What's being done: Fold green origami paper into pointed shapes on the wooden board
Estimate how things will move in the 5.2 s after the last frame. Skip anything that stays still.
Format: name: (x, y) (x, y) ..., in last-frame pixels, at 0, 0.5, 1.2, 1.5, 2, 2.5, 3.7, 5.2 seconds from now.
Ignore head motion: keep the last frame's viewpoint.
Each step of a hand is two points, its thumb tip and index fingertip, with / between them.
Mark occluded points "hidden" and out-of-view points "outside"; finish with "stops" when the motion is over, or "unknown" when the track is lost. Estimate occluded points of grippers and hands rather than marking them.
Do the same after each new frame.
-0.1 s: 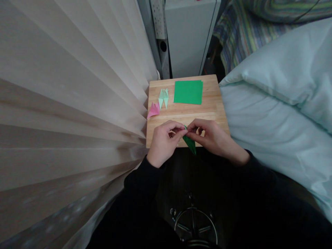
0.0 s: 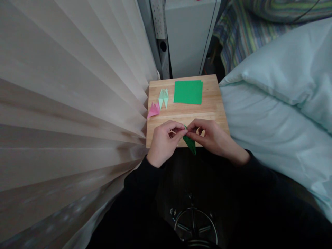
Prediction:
folded green origami paper: (190, 142) (192, 146) (189, 145) (189, 146) (187, 143) (186, 138) (183, 138) (183, 131)
left hand: (188, 130)/(186, 132) (190, 129)/(186, 132) (190, 131)/(185, 132) (188, 130)/(185, 133) (182, 126)/(181, 129) (185, 125)/(181, 126) (185, 124)/(180, 124) (182, 126)/(178, 122)
right hand: (186, 133)/(187, 136) (187, 136)/(187, 138) (183, 135)/(185, 137) (182, 134)/(186, 137) (181, 136)/(185, 138) (182, 131)/(186, 133) (182, 132)/(186, 136) (192, 124)/(193, 128)

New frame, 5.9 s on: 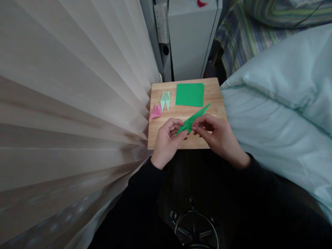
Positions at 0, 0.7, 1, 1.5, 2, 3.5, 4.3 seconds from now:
folded green origami paper: (190, 122) (190, 133) (190, 134) (190, 137) (186, 116) (175, 127) (176, 125)
left hand: (192, 131)/(184, 126) (193, 131)/(190, 133) (192, 131)/(189, 134) (190, 133)/(190, 136) (181, 121)/(178, 123) (190, 131)/(184, 131) (189, 129)/(184, 132)
right hand: (191, 127)/(193, 128) (192, 129)/(194, 131) (192, 130)/(193, 132) (193, 131)/(191, 134) (193, 125)/(196, 116) (192, 127)/(193, 128) (186, 131)/(190, 137)

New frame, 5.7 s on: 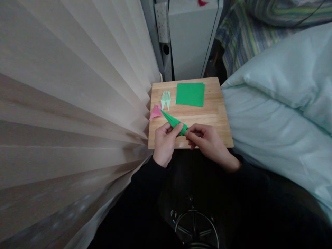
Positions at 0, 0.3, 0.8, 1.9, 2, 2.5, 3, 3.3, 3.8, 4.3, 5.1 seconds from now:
folded green origami paper: (176, 123) (180, 120) (177, 121) (181, 126) (184, 129) (188, 124) (193, 130) (190, 133) (192, 136) (191, 139) (189, 133)
left hand: (184, 123)/(182, 127) (187, 126)/(170, 104) (185, 124)/(186, 123) (188, 129)/(163, 106) (192, 133)/(170, 109) (183, 120)/(186, 123) (191, 132)/(192, 131) (190, 133)/(193, 133) (193, 135)/(195, 135) (190, 137)/(193, 139) (190, 127)/(188, 134)
right hand: (181, 134)/(186, 138) (186, 129)/(192, 136) (189, 129)/(195, 134) (187, 130)/(190, 134) (187, 130)/(190, 132) (196, 125)/(194, 129) (192, 127)/(191, 117) (192, 129)/(191, 130) (191, 132)/(192, 133) (191, 134)/(191, 137) (192, 129)/(193, 118)

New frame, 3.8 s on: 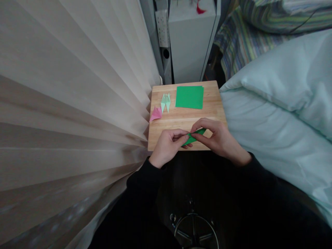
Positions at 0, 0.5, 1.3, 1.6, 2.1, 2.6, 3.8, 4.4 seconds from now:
left hand: (193, 137)/(195, 137) (189, 139)/(192, 142) (189, 130)/(188, 136) (191, 130)/(190, 136) (192, 132)/(191, 134) (191, 133)/(191, 134) (190, 139)/(191, 140) (187, 140)/(191, 141)
right hand: (190, 135)/(191, 135) (191, 137)/(190, 140) (191, 131)/(192, 121) (192, 128)/(197, 127) (189, 131)/(193, 130) (191, 125)/(191, 131) (189, 137)/(189, 138) (190, 138)/(191, 141)

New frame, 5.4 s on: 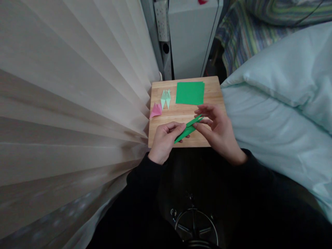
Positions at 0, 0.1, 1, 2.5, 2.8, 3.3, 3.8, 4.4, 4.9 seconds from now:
folded green origami paper: (188, 129) (188, 129) (192, 133) (191, 131) (191, 133) stops
left hand: (189, 124)/(187, 130) (188, 124)/(187, 130) (194, 128)/(191, 134) (192, 126)/(191, 134) (193, 126)/(191, 132) (195, 127)/(192, 133) stops
right hand: (193, 124)/(196, 110) (193, 122)/(196, 115) (194, 122)/(198, 130) (189, 126)/(193, 126) (190, 125)/(195, 129) (192, 118)/(198, 135) (193, 121)/(198, 125) (198, 116)/(198, 126) (196, 118)/(198, 127)

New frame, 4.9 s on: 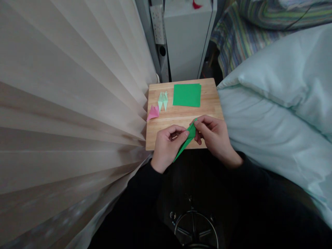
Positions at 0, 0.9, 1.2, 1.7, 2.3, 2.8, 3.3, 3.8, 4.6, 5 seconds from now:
folded green origami paper: (188, 138) (188, 137) (187, 133) (184, 139) (186, 140) (187, 144) (187, 145) (188, 144) (187, 143) (190, 133)
left hand: (191, 132)/(189, 134) (190, 131)/(188, 133) (188, 129)/(185, 131) (188, 129)/(185, 131) (191, 130)/(186, 129) (192, 131)/(193, 135) (194, 129)/(193, 137) (194, 130)/(194, 136) (191, 131)/(192, 135) (190, 131)/(187, 127)
right hand: (192, 120)/(195, 129) (185, 128)/(191, 131) (186, 125)/(191, 129) (186, 126)/(191, 127) (186, 128)/(190, 127) (188, 124)/(192, 132) (185, 128)/(192, 131) (185, 129)/(191, 129) (185, 127)/(191, 128) (192, 120)/(198, 125)

